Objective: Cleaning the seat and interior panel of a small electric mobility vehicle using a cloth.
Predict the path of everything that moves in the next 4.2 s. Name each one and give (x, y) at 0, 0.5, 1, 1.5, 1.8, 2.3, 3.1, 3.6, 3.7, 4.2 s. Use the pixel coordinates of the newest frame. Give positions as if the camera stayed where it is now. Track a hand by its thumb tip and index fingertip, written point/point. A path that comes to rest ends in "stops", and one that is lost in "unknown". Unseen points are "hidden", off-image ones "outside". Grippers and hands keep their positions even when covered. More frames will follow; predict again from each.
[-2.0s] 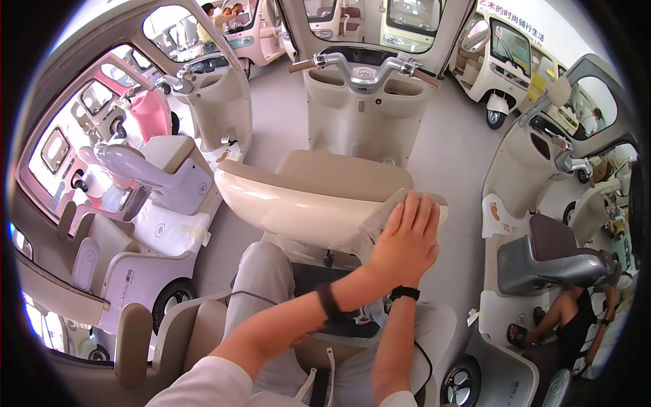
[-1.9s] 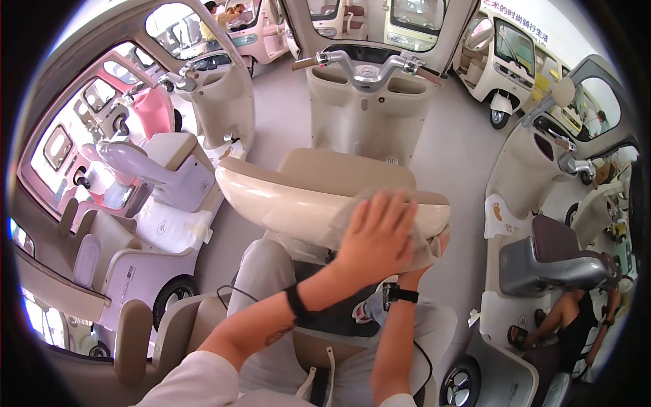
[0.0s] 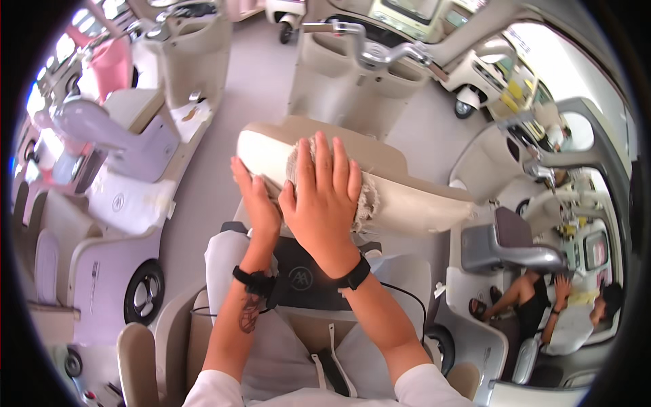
beige cleaning cloth: (320, 185) (381, 212) (398, 208) (403, 211) (399, 217) (364, 218) (289, 182) (346, 211) (360, 208) (390, 206)
left hand: (260, 174)/(243, 155) (375, 190)/(366, 149) (455, 222)/(463, 196) (449, 224)/(461, 199) (406, 207)/(408, 173) (357, 212)/(357, 179) (235, 156)/(240, 148) (278, 171)/(259, 129) (305, 175)/(295, 129) (443, 217)/(451, 195)
right hand: (291, 179)/(304, 142) (407, 211)/(433, 187) (404, 222)/(426, 212) (439, 220)/(430, 210) (452, 218)/(452, 206) (418, 225)/(445, 207) (258, 168)/(260, 137) (377, 201)/(385, 172) (404, 200)/(413, 175) (417, 226)/(441, 216)

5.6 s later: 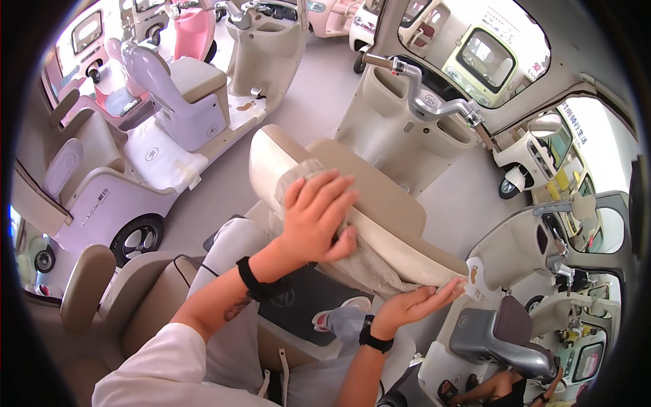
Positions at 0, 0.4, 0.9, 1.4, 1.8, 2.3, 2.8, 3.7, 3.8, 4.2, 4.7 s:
beige cleaning cloth: (351, 249) (305, 223) (294, 210) (354, 260) (381, 250) (389, 255) (378, 270) (316, 226) (310, 219) (305, 205) (305, 199)
left hand: (348, 222)/(350, 189) (256, 155)/(262, 134) (249, 150)/(260, 140) (366, 223)/(377, 196) (441, 280)/(453, 261) (433, 276)/(451, 254) (385, 249)/(395, 217) (260, 161)/(261, 134) (257, 153)/(265, 135) (263, 147)/(275, 145) (256, 149)/(264, 153)
right hand: (432, 287)/(457, 273) (344, 231)/(357, 203) (292, 203)/(297, 170) (408, 264)/(428, 249) (426, 287)/(437, 279) (439, 284)/(436, 281) (420, 288)/(441, 283) (332, 222)/(360, 196) (317, 209)/(345, 181) (283, 185)/(298, 149) (287, 192)/(298, 155)

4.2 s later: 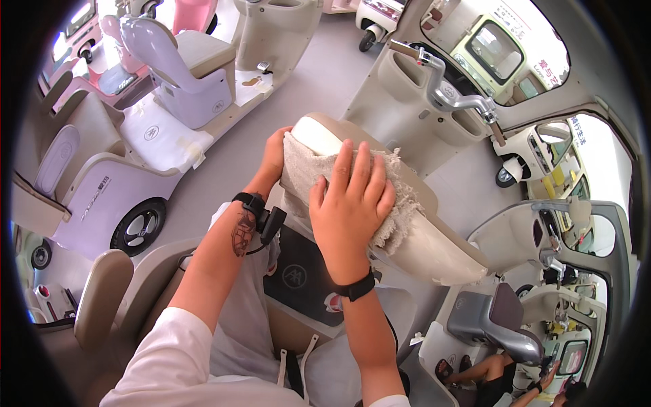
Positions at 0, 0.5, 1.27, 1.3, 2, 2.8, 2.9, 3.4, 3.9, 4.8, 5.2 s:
beige cleaning cloth: (336, 193) (337, 187) (363, 220) (361, 228) (409, 245) (419, 242) (419, 239) (429, 245) (434, 252) (356, 237) (341, 200)
left hand: (283, 128)/(293, 126) (276, 130)/(283, 134) (309, 147)/(300, 114) (320, 151)/(311, 116) (459, 246)/(450, 236) (470, 273)/(461, 246) (470, 271)/(460, 246) (478, 272)/(464, 252) (476, 267)/(467, 259) (317, 167)/(309, 131) (284, 142)/(288, 132)
right hand: (327, 177)/(350, 142) (332, 185)/(349, 148) (379, 226)/(405, 200) (380, 230)/(406, 205) (433, 277)/(444, 271) (463, 270)/(455, 254) (462, 268)/(454, 253) (466, 267)/(461, 252) (431, 270)/(444, 264) (424, 231)/(434, 206) (365, 149)/(374, 150)

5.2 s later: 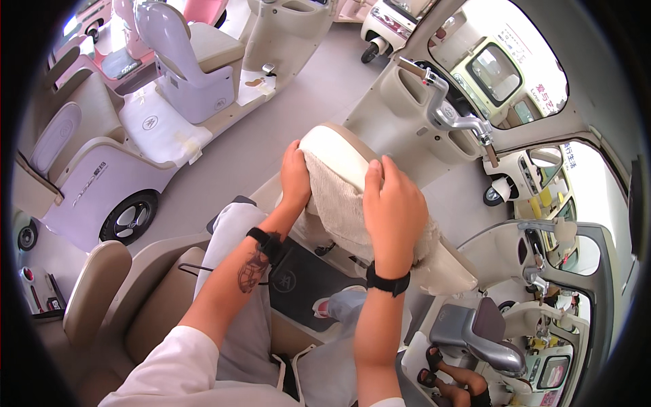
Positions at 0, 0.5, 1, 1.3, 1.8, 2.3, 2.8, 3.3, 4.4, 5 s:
beige cleaning cloth: (348, 209) (350, 196) (360, 244) (372, 244) (407, 267) (404, 254) (383, 252) (363, 280) (400, 238) (394, 213)
left hand: (296, 147)/(299, 137) (297, 126)/(310, 127) (338, 155)/(339, 119) (392, 186)/(397, 158) (456, 257)/(442, 245) (466, 271)/(459, 258) (425, 271)/(452, 270) (439, 246)/(457, 243) (419, 187)/(406, 178) (406, 166)/(395, 149)
right hand: (382, 164)/(388, 165) (356, 150)/(369, 158) (391, 225)/(409, 202) (403, 248)/(425, 231) (418, 275)/(444, 268) (442, 280)/(448, 272) (406, 272)/(416, 273) (369, 277)/(365, 265) (436, 210)/(430, 207) (440, 209)/(435, 208)

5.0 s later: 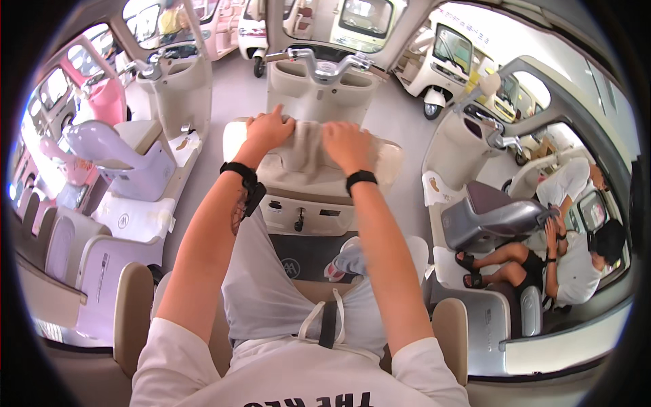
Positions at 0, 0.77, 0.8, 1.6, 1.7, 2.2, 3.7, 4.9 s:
beige cleaning cloth: (307, 151) (308, 152) (310, 150) (311, 154) (318, 153) (306, 153) (330, 162) (310, 155)
left hand: (291, 117)/(283, 113) (287, 116)/(276, 117) (287, 116)/(276, 116) (284, 119)/(277, 117) (283, 119)/(276, 117) (276, 125)/(274, 113) (323, 129)/(317, 126) (304, 122)/(298, 117)
right hand: (331, 124)/(334, 129) (330, 127)/(332, 125) (331, 128)/(332, 124) (330, 126)/(332, 130) (351, 130)/(351, 133) (311, 129)/(315, 125) (351, 134)/(352, 126) (325, 130)/(335, 121)

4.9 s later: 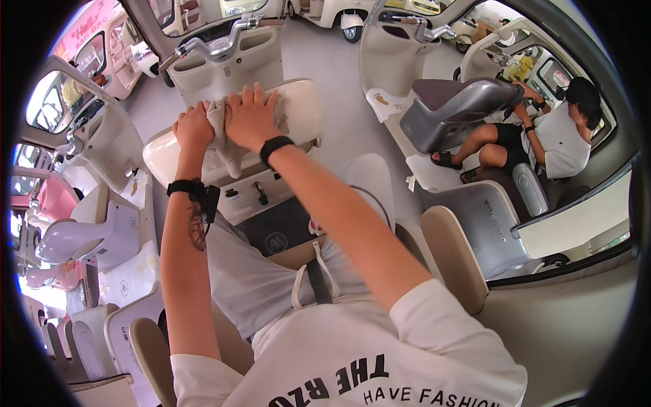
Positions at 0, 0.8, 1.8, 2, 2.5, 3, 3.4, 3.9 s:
beige cleaning cloth: (230, 134) (243, 121) (222, 129) (234, 127) (221, 126) (265, 116) (257, 117) (242, 122)
left hand: (210, 108)/(204, 106) (204, 108)/(203, 109) (210, 106)/(204, 119) (233, 102)/(226, 122) (200, 117)/(197, 127) (266, 94)/(251, 108) (240, 109)/(232, 109) (176, 136)/(175, 127)
right hand: (229, 105)/(236, 91) (268, 85)/(271, 78) (237, 98)/(237, 92) (263, 87)/(264, 81) (221, 122)/(216, 113) (305, 84)/(301, 79) (302, 87)/(299, 80) (268, 107)/(275, 86)

